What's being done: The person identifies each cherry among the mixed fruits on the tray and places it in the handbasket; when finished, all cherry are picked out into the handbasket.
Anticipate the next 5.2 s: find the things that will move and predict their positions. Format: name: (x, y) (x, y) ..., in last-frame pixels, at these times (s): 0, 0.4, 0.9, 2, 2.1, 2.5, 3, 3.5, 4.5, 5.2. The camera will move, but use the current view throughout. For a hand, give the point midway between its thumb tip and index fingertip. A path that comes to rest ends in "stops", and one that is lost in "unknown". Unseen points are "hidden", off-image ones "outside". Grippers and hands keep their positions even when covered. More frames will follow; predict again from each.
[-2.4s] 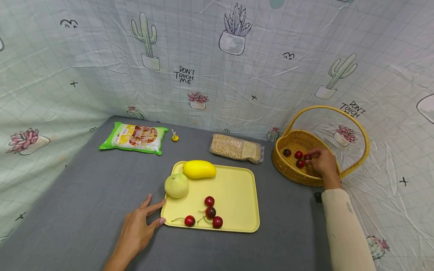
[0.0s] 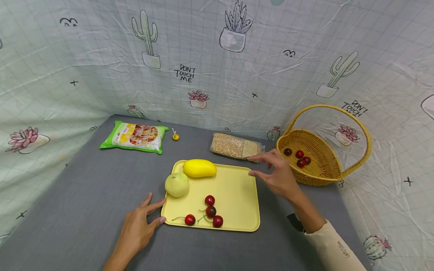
red cherry: (210, 200) (210, 200) (210, 200) (212, 198) (214, 195) (224, 186) (241, 173) (262, 161) (295, 149) (297, 151)
right hand: (248, 166) (229, 185) (213, 198) (210, 200) (212, 197) (223, 187) (240, 174) (262, 162) (294, 149) (296, 151)

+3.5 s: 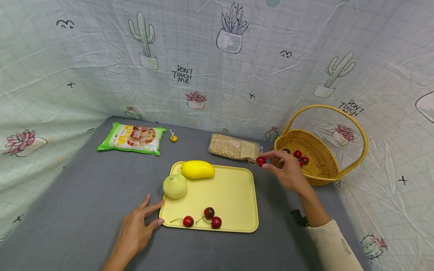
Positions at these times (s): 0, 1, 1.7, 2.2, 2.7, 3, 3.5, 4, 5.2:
red cherry: (260, 161) (292, 149) (295, 151) (293, 155) stops
right hand: (260, 162) (292, 149) (294, 151) (293, 156) (292, 157) (294, 156) (297, 149) (284, 155) (225, 199)

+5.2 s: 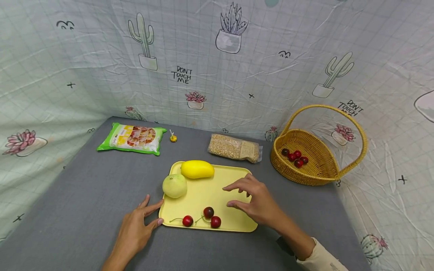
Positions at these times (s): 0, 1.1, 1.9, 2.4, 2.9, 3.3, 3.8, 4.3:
bright red cherry: (187, 221) (187, 221) (189, 216) (199, 201) (213, 185) (227, 173) (251, 162) (273, 157)
right hand: (224, 198) (185, 224) (187, 220) (197, 206) (211, 189) (225, 176) (249, 164) (272, 159)

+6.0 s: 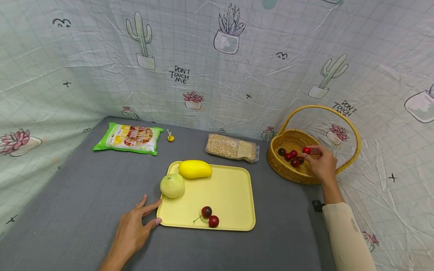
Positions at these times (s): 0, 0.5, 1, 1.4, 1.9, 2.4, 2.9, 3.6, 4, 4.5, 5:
right hand: (305, 150) (307, 150) (307, 150) (306, 151) (305, 153) (308, 150) (308, 140) (287, 141) (264, 150) (238, 170) (219, 189)

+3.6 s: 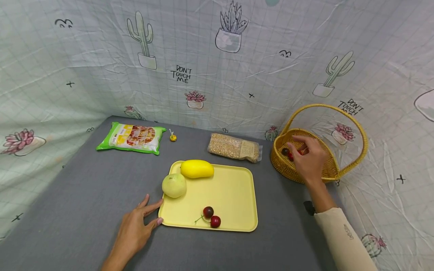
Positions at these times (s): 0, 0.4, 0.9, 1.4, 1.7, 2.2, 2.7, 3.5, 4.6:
blackish red cherry: (208, 212) (208, 212) (208, 212) (208, 212) (208, 212) (208, 212) (207, 211) (216, 195) (244, 169)
right hand: (290, 140) (267, 150) (240, 170) (221, 189) (213, 200) (206, 211) (204, 213) (213, 197) (242, 171)

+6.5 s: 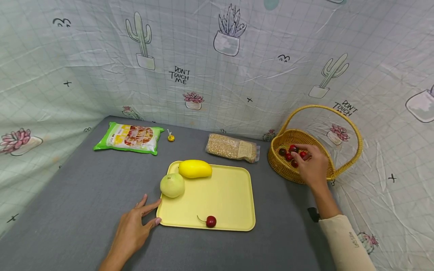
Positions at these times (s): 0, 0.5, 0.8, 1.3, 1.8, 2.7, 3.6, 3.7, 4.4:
blackish red cherry: (294, 149) (303, 150) (308, 151) (308, 153) (308, 158) (306, 163) (306, 164) (306, 164) hidden
right hand: (294, 149) (304, 148) (308, 149) (308, 151) (308, 156) (305, 162) (310, 154) (311, 152) (297, 145)

